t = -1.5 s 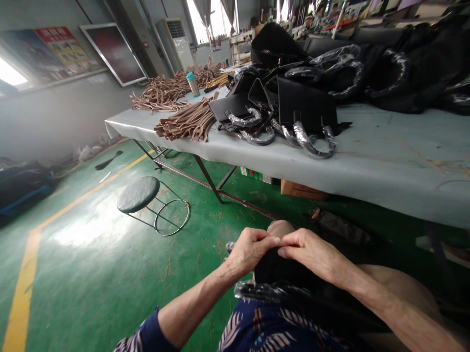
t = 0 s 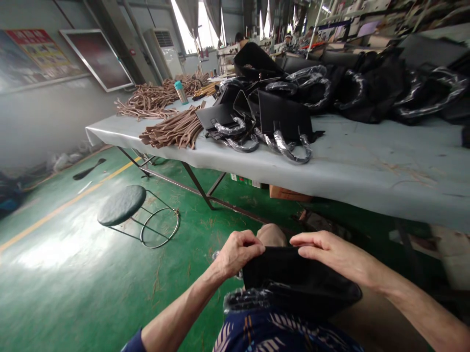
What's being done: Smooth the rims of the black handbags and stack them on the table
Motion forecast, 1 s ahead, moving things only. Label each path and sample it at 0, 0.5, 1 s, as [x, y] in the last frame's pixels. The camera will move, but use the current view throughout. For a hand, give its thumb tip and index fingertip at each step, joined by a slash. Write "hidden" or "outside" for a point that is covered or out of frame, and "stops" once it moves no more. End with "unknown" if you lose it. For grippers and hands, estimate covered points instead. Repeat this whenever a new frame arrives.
left hand: [262, 249]/[264, 256] [280, 249]/[275, 256] [282, 246]/[273, 256]
right hand: [298, 249]/[294, 256] [285, 247]/[285, 258] [327, 269]/[314, 262]

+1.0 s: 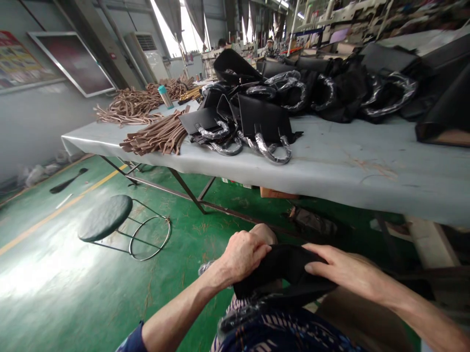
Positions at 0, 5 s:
left hand: [267, 247]/[259, 257] [297, 90]/[292, 95]

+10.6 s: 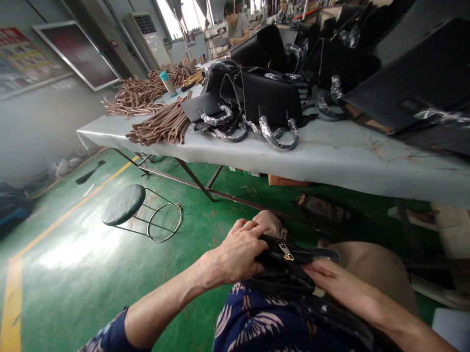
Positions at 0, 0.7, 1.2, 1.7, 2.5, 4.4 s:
black handbag with gold clasp: [294, 279] [290, 274] [292, 275] [289, 275] [284, 260] [310, 257]
left hand: [263, 271]/[263, 256] [271, 274]/[263, 250] [273, 277]/[270, 255] [261, 271]/[253, 261] [235, 233]/[243, 213] [274, 217]/[266, 223]

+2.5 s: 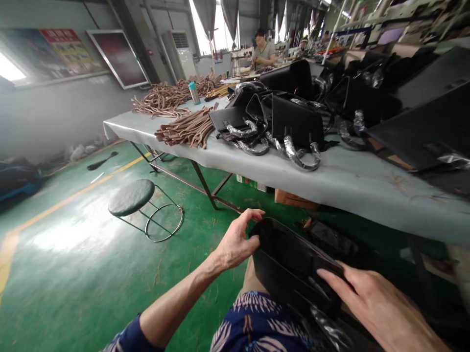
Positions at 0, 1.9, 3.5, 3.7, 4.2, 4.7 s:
black handbag with gold clasp: [301, 279] [329, 280] [325, 293] [322, 293] [309, 298] [307, 296]
left hand: [252, 242]/[263, 224] [292, 233]/[284, 238] [296, 241]/[297, 234] [296, 242]/[302, 240] [286, 255]/[290, 253] [288, 257]/[292, 256]

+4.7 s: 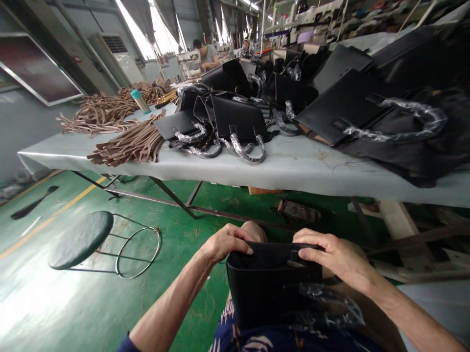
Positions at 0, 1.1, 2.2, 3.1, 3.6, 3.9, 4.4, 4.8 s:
black handbag with gold clasp: [273, 286] [277, 288] [277, 297] [254, 248] [241, 282] [238, 278] stops
left hand: [253, 253]/[257, 250] [261, 250]/[260, 251] [250, 228]/[258, 247] [236, 228]/[251, 210] [229, 255]/[247, 246] [234, 248]/[248, 237] [242, 243]/[251, 240] [232, 247]/[243, 238]
right hand: [298, 251]/[294, 254] [295, 246]/[295, 255] [258, 254]/[264, 261] [266, 201]/[271, 208] [261, 240]/[264, 243] [255, 236]/[254, 239] [255, 236]/[253, 236] [255, 231]/[257, 235]

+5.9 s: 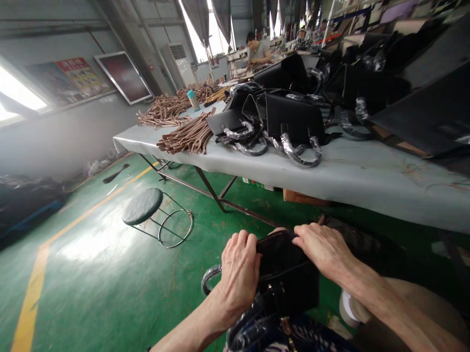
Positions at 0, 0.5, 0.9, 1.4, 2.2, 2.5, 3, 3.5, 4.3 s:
black handbag with gold clasp: [286, 277] [284, 276] [284, 277] [281, 277] [283, 276] [282, 276] [284, 277] [288, 280] [293, 289]
left hand: [255, 255]/[256, 253] [264, 255]/[263, 252] [277, 266]/[280, 273] [276, 241]/[275, 244] [276, 237]/[276, 243] [276, 236]/[275, 242] [273, 239]/[274, 235] [261, 241]/[258, 218] [253, 245]/[259, 240]
right hand: [297, 239]/[300, 243] [297, 238]/[301, 243] [299, 236]/[301, 242] [293, 239]/[297, 242] [291, 236]/[290, 241] [290, 237]/[289, 241] [291, 238]/[289, 242] [292, 237]/[290, 246] [300, 250]/[303, 259]

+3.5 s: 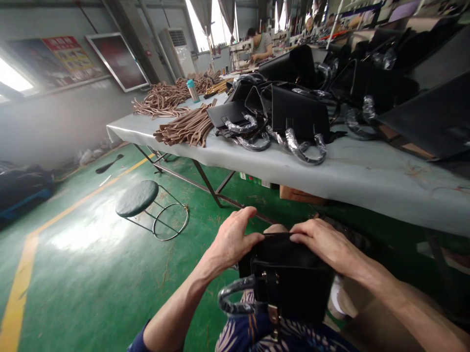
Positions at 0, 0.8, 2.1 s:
left hand: [261, 239]/[259, 215] [252, 243]/[258, 238] [252, 243]/[257, 240]
right hand: [292, 235]/[290, 244] [300, 249]/[302, 258] [299, 242]/[299, 250]

